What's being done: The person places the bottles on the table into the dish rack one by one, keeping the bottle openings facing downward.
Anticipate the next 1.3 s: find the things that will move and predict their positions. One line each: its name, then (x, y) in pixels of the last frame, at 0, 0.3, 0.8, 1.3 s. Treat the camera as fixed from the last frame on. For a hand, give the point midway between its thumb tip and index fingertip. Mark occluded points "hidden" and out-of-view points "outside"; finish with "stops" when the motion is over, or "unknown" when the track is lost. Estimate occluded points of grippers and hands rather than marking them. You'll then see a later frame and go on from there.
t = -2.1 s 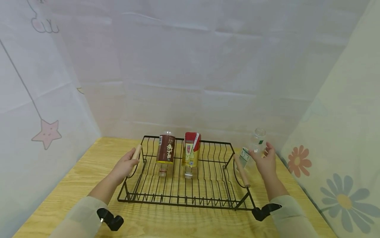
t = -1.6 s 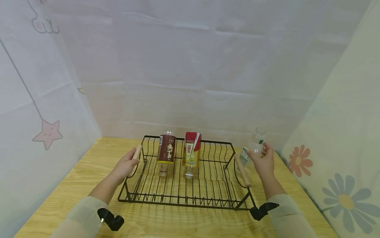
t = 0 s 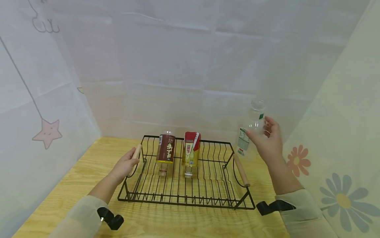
clear plastic bottle with green neck label: (249, 132) (237, 134) (222, 142) (211, 149)
right hand: (262, 123) (249, 125) (228, 134) (215, 143)

